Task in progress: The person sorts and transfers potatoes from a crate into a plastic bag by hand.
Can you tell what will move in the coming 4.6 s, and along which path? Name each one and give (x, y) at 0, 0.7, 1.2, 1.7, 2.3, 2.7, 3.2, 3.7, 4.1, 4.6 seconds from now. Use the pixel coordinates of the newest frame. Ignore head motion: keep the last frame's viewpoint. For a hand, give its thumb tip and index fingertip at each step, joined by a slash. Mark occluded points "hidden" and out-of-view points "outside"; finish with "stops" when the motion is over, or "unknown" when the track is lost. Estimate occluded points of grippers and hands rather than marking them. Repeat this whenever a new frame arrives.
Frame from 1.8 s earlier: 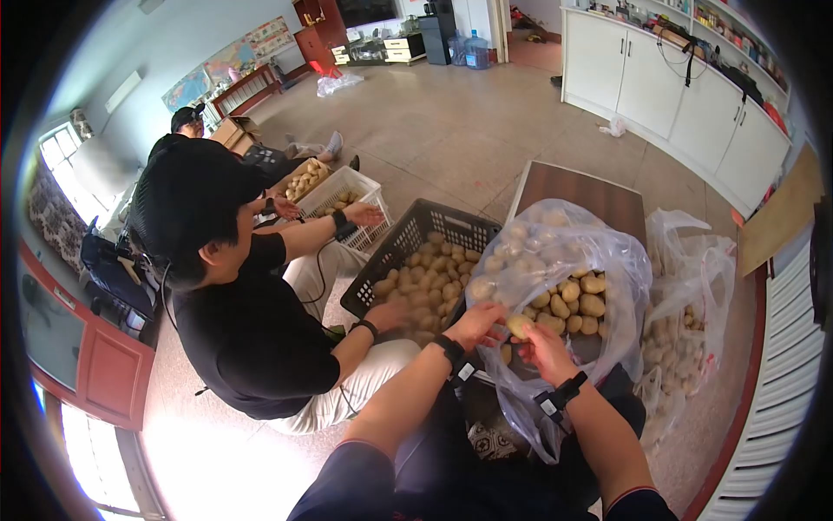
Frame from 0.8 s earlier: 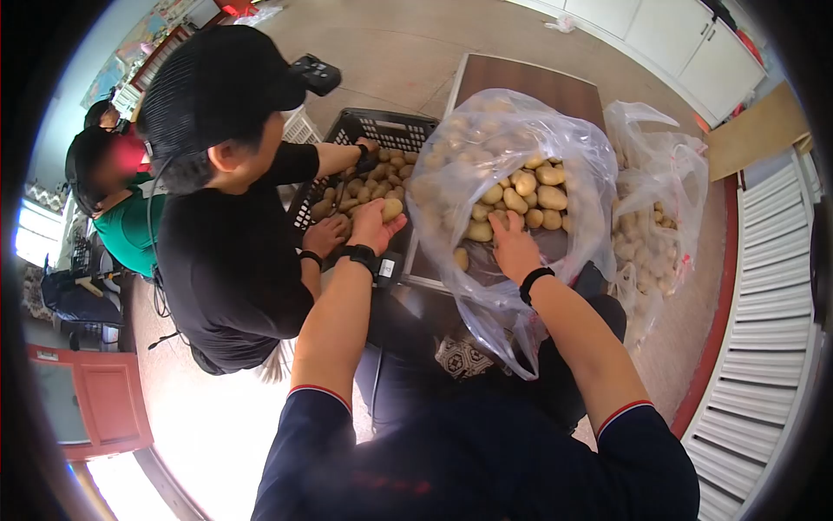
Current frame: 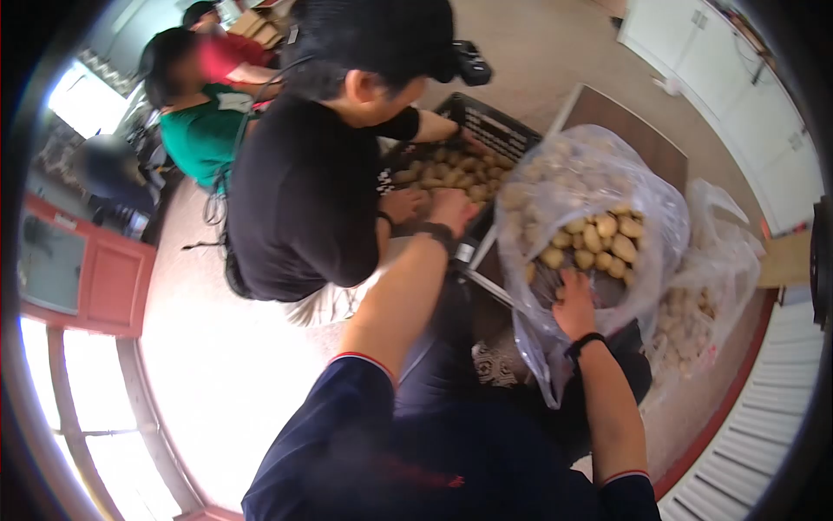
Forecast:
yellow potato: (561, 292) (572, 274) (540, 240) (517, 216) (480, 198) (474, 194) hidden hidden hidden hidden
yellow potato: hidden hidden hidden hidden hidden hidden (561, 245) (557, 251) (527, 239) (509, 212)
left hand: (463, 190)/(463, 189) (506, 197)/(507, 198) (544, 220)/(546, 231) (516, 200)/(522, 208) (471, 190)/(477, 191) (464, 189)/(468, 186) (454, 193)/(451, 184) (503, 194)/(504, 196) (536, 224)/(538, 232) (512, 216)/(513, 204)
right hand: (562, 301)/(565, 270) (575, 283)/(584, 270) (556, 234)/(546, 243) (573, 217)/(570, 223) (575, 209)/(572, 216) (555, 247)/(555, 230) (563, 254)/(562, 238) (561, 253)/(562, 246) (539, 235)/(536, 232) (556, 277)/(558, 253)

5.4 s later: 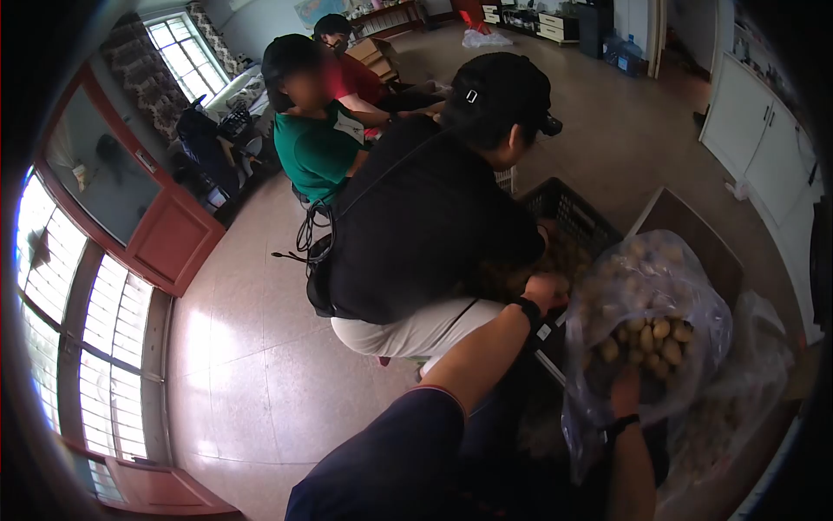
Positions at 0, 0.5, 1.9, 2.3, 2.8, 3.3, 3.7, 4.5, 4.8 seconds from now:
yellow potato: hidden (626, 364) (603, 328) (575, 286) (554, 279) hidden hidden hidden hidden
yellow potato: hidden hidden hidden hidden hidden hidden (620, 359) (608, 334) (600, 319)
left hand: (567, 299)/(561, 287) (562, 291)/(560, 281) (612, 318)/(610, 324) (576, 276)/(578, 281) (554, 269)/(556, 270) (554, 292)/(543, 282) (547, 290)/(543, 284) (616, 319)/(613, 328) (606, 308)/(604, 313)
right hand: (621, 380)/(621, 367) (627, 367)/(633, 354) (620, 321)/(607, 334) (614, 342)/(622, 327) (602, 345)/(602, 333) (611, 370)/(612, 355) (616, 369)/(630, 352) (626, 327)/(609, 339) (610, 340)/(610, 339)

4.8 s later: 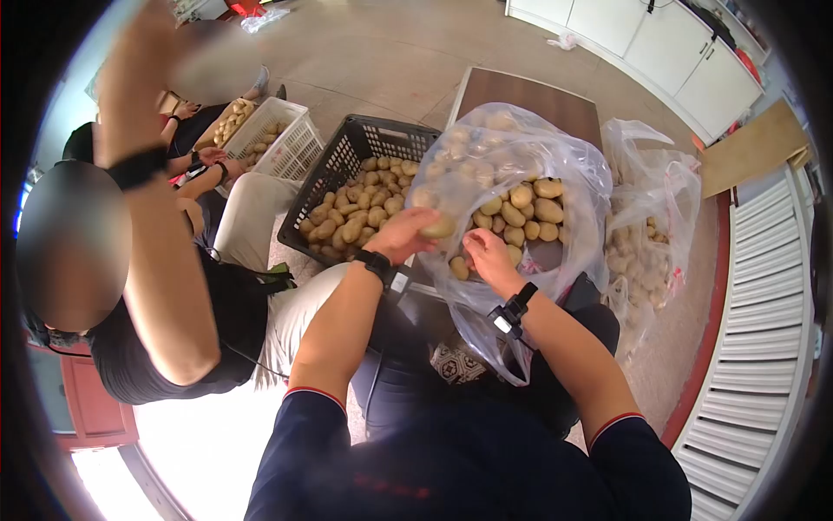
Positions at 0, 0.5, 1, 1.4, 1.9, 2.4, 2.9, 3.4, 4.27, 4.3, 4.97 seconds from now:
yellow potato: (439, 225) (386, 211) (375, 218) hidden hidden hidden hidden hidden hidden hidden hidden
yellow potato: hidden (500, 266) (500, 270) (501, 264) (517, 263) (514, 271) (511, 269) (499, 252) (445, 225) (439, 221) (362, 213)
left hand: (437, 212)/(441, 216) (374, 205)/(380, 204) (378, 227)/(374, 218) (372, 211)/(374, 211) (196, 56)/outside unknown
right hand: (464, 239)/(464, 237) (509, 269)/(503, 255) (509, 280)/(508, 258) (500, 274)/(508, 253) (512, 275)/(522, 257) (511, 282)/(521, 262) (506, 279)/(517, 263) (509, 246)/(499, 250) (478, 228)/(473, 245) (478, 231)/(474, 245) (466, 271)/(463, 256)

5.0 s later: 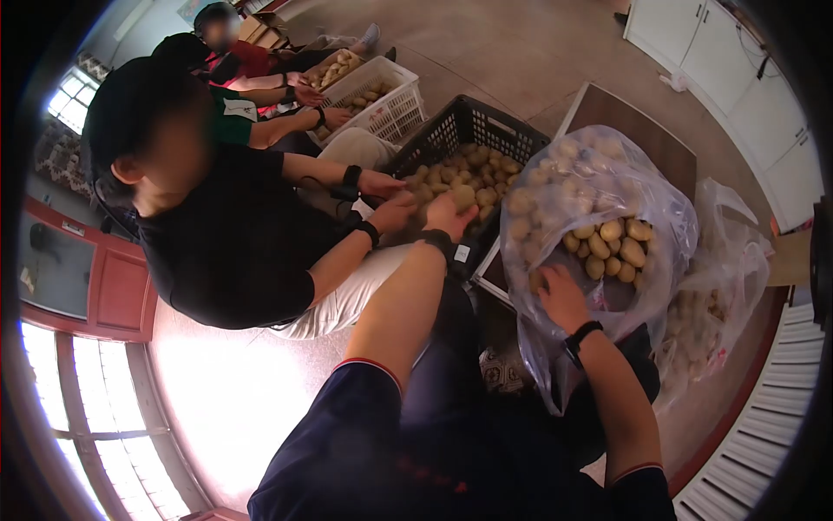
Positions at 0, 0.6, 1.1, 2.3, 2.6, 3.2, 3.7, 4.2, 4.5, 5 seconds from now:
yellow potato: (536, 280) hidden hidden (563, 250) (538, 245) (488, 208) (465, 210) hidden hidden hidden
yellow potato: hidden hidden hidden hidden hidden hidden (584, 294) (577, 282) (563, 258) (523, 234)
left hand: (471, 199)/(465, 193) (461, 211)/(444, 215) (478, 201)/(479, 199) (523, 212)/(524, 221) (543, 229)/(549, 241) (484, 197)/(490, 202) (469, 216)/(463, 212) (469, 207)/(464, 209) (519, 208)/(521, 218) (528, 216)/(534, 227)
right hand: (545, 288)/(546, 273) (529, 290)/(520, 275) (530, 298)/(525, 287) (568, 249)/(569, 245) (548, 244)/(542, 239) (581, 288)/(590, 273) (580, 299)/(589, 281) (585, 276)/(578, 269) (564, 259)/(559, 256) (551, 252)/(551, 255)

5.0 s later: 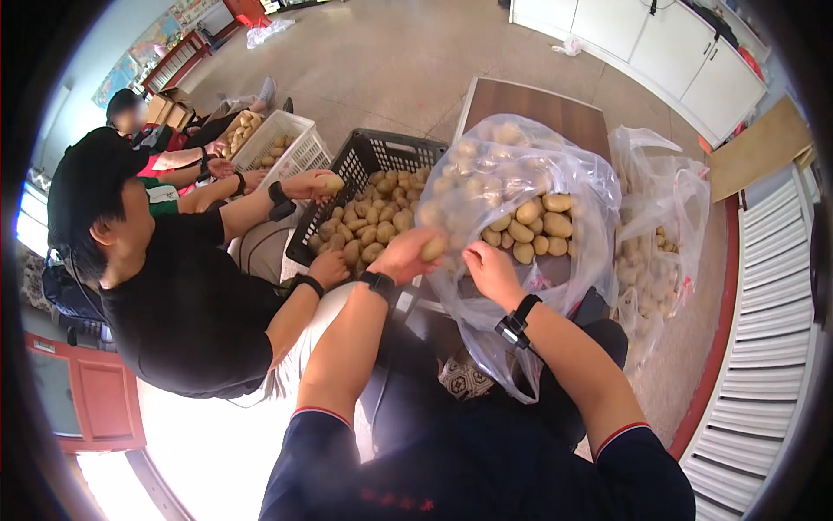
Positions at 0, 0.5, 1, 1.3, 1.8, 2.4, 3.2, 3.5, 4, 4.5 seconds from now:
yellow potato: (435, 246) (386, 234) hidden hidden hidden hidden hidden hidden hidden hidden
yellow potato: hidden hidden hidden hidden hidden (516, 272) (451, 250) (428, 224) (398, 233) hidden
left hand: (434, 228)/(444, 236) (377, 226)/(380, 229) (581, 459)/(597, 442) outside unknown
right hand: (465, 255)/(468, 257) (476, 280)/(467, 265) (495, 291)/(491, 284) (505, 294)/(501, 286) (513, 295)/(507, 284) (514, 277)/(516, 262) (459, 245)/(468, 244) (500, 244)/(509, 236) (511, 251)/(517, 225) (517, 265)/(520, 241)

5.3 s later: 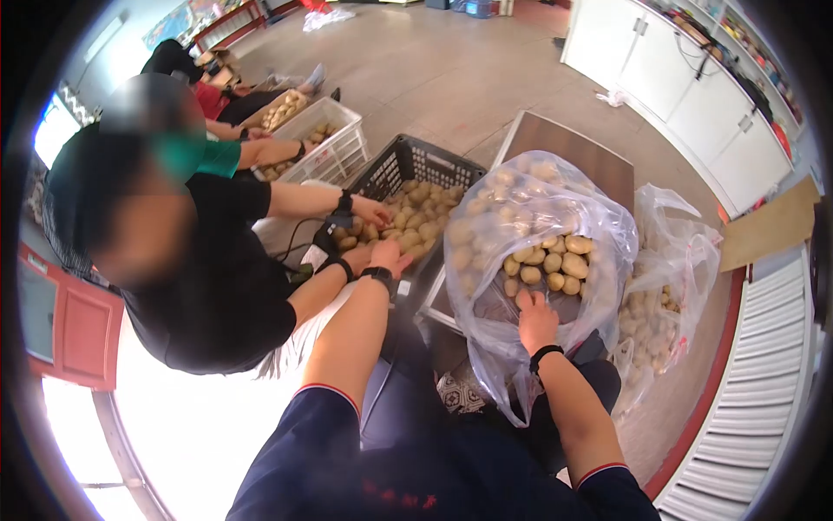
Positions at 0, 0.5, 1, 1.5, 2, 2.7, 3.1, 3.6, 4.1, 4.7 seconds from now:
yellow potato: (525, 298) (534, 292) (505, 278) (475, 268) (447, 244) (407, 242) hidden hidden hidden hidden
yellow potato: hidden hidden hidden hidden hidden hidden (533, 310) (519, 291) (492, 272) (469, 255)
left hand: (409, 262)/(395, 258) (431, 232)/(432, 232) (458, 240)/(460, 246) (477, 250)/(486, 264) (440, 237)/(446, 239) (411, 256)/(405, 245) (406, 255)/(393, 253) (430, 230)/(432, 233) (494, 250)/(501, 259) (471, 238)/(478, 248)
right hand: (528, 310)/(525, 295) (534, 297)/(541, 280) (515, 275)/(507, 274) (490, 269)/(485, 260) (519, 303)/(525, 290) (523, 328)/(532, 311) (535, 301)/(536, 298) (517, 292)/(518, 285) (501, 253)/(489, 278) (518, 234)/(517, 260)

